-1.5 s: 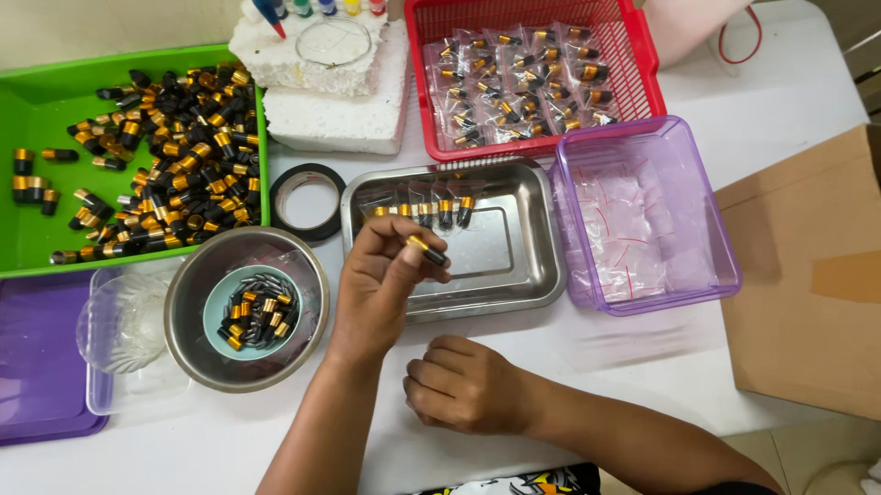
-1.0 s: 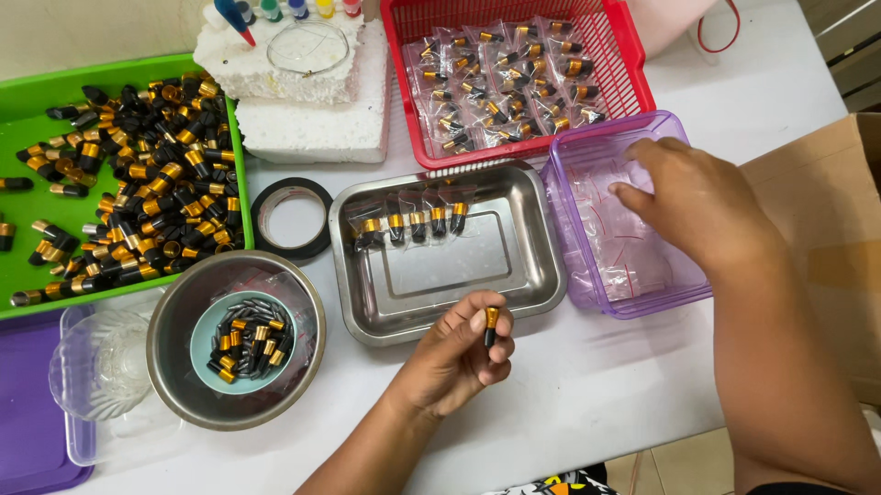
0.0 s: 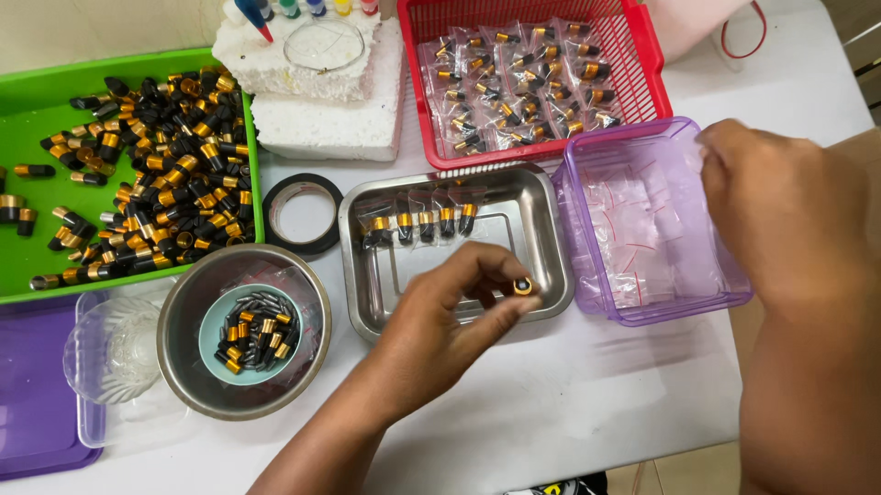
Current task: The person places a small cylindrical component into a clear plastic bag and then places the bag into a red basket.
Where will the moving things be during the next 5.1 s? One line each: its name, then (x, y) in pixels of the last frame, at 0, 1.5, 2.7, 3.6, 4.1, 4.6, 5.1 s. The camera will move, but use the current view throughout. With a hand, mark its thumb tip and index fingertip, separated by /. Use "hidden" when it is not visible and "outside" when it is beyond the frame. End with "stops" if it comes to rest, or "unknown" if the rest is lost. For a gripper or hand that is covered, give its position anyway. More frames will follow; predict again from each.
black and gold cylindrical component: (523, 286) hidden (470, 224) (601, 146) (634, 146) (614, 164) (594, 182)
small clear zip bag: (699, 148) (525, 190) (442, 188) (431, 207) (440, 210) (453, 214) (466, 218)
left hand: (531, 307)/(521, 285) (408, 199)/(429, 207) (418, 169)/(465, 145) (403, 162)/(439, 187) (421, 173)/(440, 191) (436, 185)/(454, 179) (451, 199)/(477, 195)
right hand: (721, 158)/(713, 153) (560, 191)/(556, 188) (443, 216)/(443, 176) (596, 165)/(610, 149) (631, 161)/(652, 126) outside/(880, 134) (599, 193)/(620, 166)

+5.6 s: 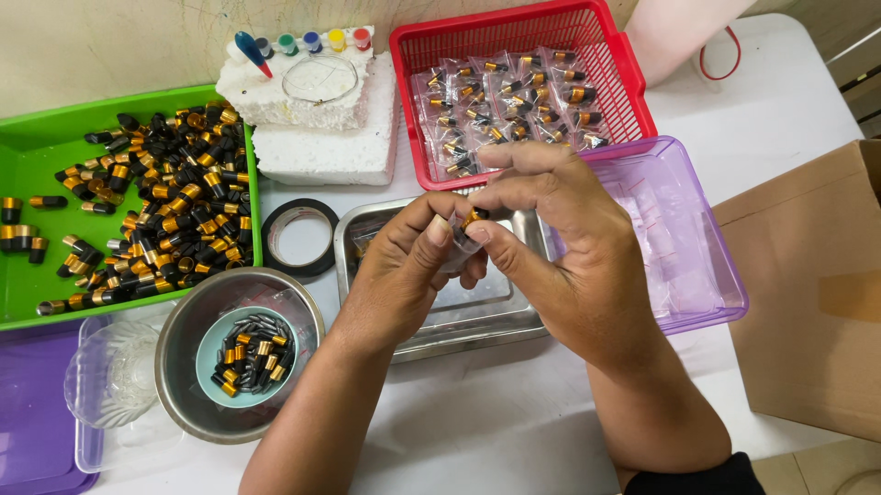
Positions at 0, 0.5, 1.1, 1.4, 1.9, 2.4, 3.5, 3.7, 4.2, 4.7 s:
black and gold cylindrical component: (472, 219) (499, 203) (531, 185) (520, 198) (485, 221) (454, 241) hidden hidden hidden hidden
small clear zip bag: (458, 239) (460, 229) (537, 178) (520, 187) (434, 245) (449, 230) (440, 239) (441, 239) (442, 244) (454, 240)
left hand: (443, 226)/(473, 228) (440, 219)/(472, 221) (449, 216)/(448, 193) (440, 214)/(434, 181) (463, 263)/(470, 232) (471, 261)/(461, 243) (463, 234)/(453, 230) (461, 233)/(453, 228) (471, 243)/(464, 233) (456, 238)/(453, 230)
right hand: (480, 225)/(473, 199) (451, 254)/(453, 227) (571, 175)/(572, 171) (551, 182)/(547, 185) (452, 251)/(448, 243) (482, 224)/(472, 218) (478, 236)/(481, 237) (478, 237)/(481, 233) (480, 244)/(482, 246) (485, 241)/(489, 244)

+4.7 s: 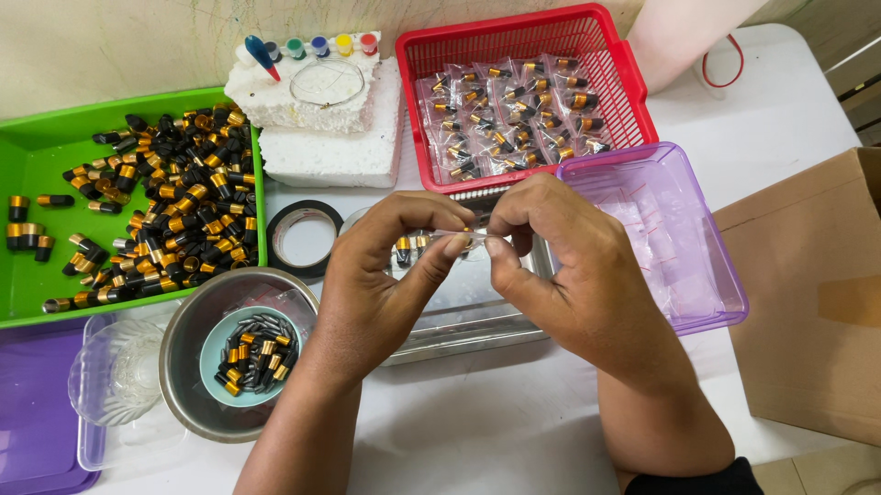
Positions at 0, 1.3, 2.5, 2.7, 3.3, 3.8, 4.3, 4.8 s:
black and gold cylindrical component: hidden hidden (464, 295) (463, 296) (465, 304) (466, 291) (481, 289) (476, 281)
small clear zip bag: (461, 242) (447, 247) (460, 287) (460, 288) (467, 297) (471, 285) (480, 280) (470, 277)
left hand: (463, 240)/(460, 232) (472, 248)/(471, 243) (465, 278)/(453, 283) (461, 276)/(449, 281) (446, 276)/(438, 279) (450, 266)/(445, 267) (472, 264)/(469, 262) (459, 266)/(455, 265)
right hand: (492, 243)/(496, 247) (481, 257)/(481, 260) (493, 293)/(516, 312) (493, 293)/(517, 313) (495, 293)/(518, 312) (504, 286)/(506, 281) (486, 270)/(485, 271) (479, 272)/(487, 278)

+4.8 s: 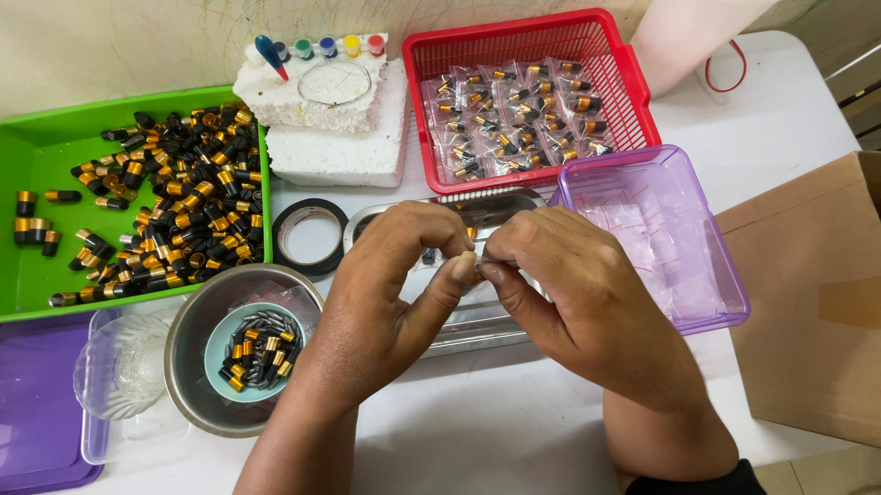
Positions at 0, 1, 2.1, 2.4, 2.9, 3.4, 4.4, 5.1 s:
black and gold cylindrical component: (483, 276) (474, 263) (452, 249) (449, 251) (449, 251) (460, 277) (454, 325) (443, 303)
small clear zip bag: (478, 272) (477, 255) (452, 240) (449, 243) (449, 242) (458, 268) (454, 315) (449, 300)
left hand: (467, 261)/(463, 261) (471, 230)/(463, 248) (437, 222)/(443, 229) (437, 225)/(444, 230) (437, 223)/(445, 230) (440, 261)/(445, 259) (443, 292)/(455, 304) (426, 290)/(435, 298)
right hand: (486, 267)/(494, 273) (495, 243)/(512, 260) (461, 218)/(453, 228) (452, 232)/(448, 234) (454, 229)/(449, 232) (469, 254)/(463, 258) (467, 299)/(468, 301) (436, 320)/(438, 290)

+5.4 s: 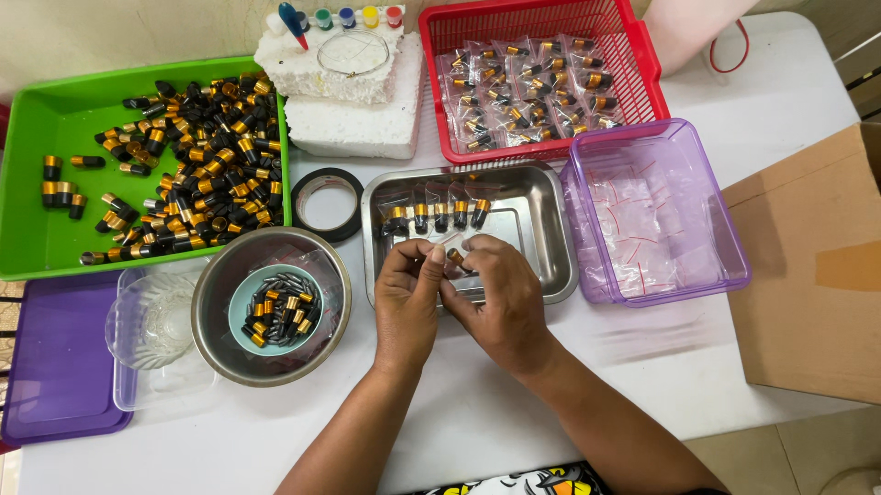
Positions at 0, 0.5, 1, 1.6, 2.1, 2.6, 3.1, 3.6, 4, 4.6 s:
small clear zip bag: (453, 252) (447, 244) (483, 134) (534, 93) (534, 102) (540, 104) hidden hidden hidden hidden
left hand: (442, 251)/(444, 254) (439, 251)/(437, 261) (426, 257)/(431, 248) (429, 264)/(433, 252) (436, 268)/(438, 256) (439, 267)/(440, 257) (441, 267)/(443, 258) (442, 262)/(444, 260) (439, 260)/(444, 261) (444, 267)/(448, 266)
right hand: (440, 275)/(467, 265) (447, 247)/(457, 253) (494, 147)/(502, 145) (542, 117)/(538, 86) (548, 123)/(540, 101) (549, 123)/(544, 113) (569, 46)/(570, 35) (455, 254)/(459, 251) (423, 320)/(443, 330) (422, 329)/(448, 335)

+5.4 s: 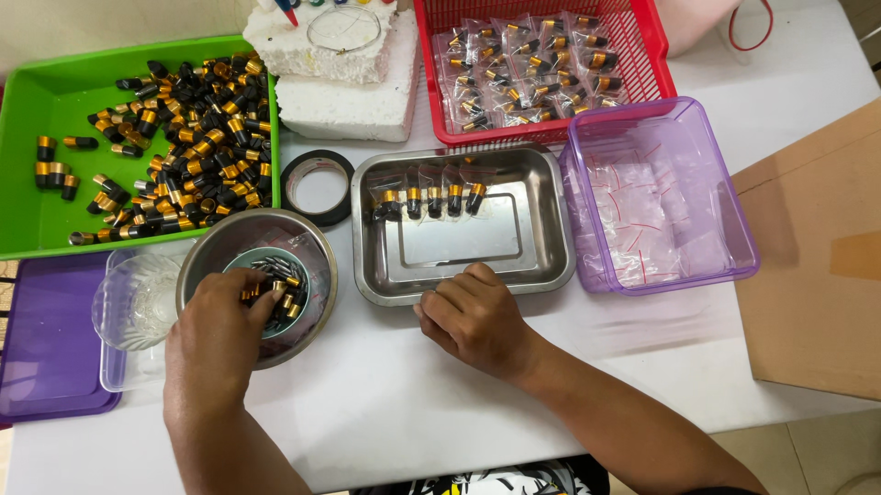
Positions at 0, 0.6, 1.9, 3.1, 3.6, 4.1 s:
black and gold cylindrical component: hidden hidden (432, 276) (413, 254) hidden hidden
left hand: (274, 294)/(265, 283) (273, 293)/(264, 287) (438, 278)/(429, 267) (413, 266)/(410, 240) (409, 271)/(416, 278) (404, 269)/(416, 275)
right hand: (419, 300)/(436, 312) (418, 301)/(435, 310) (451, 280)/(471, 298) (471, 276)/(471, 269) (628, 190)/(647, 175) (623, 220)/(627, 195)

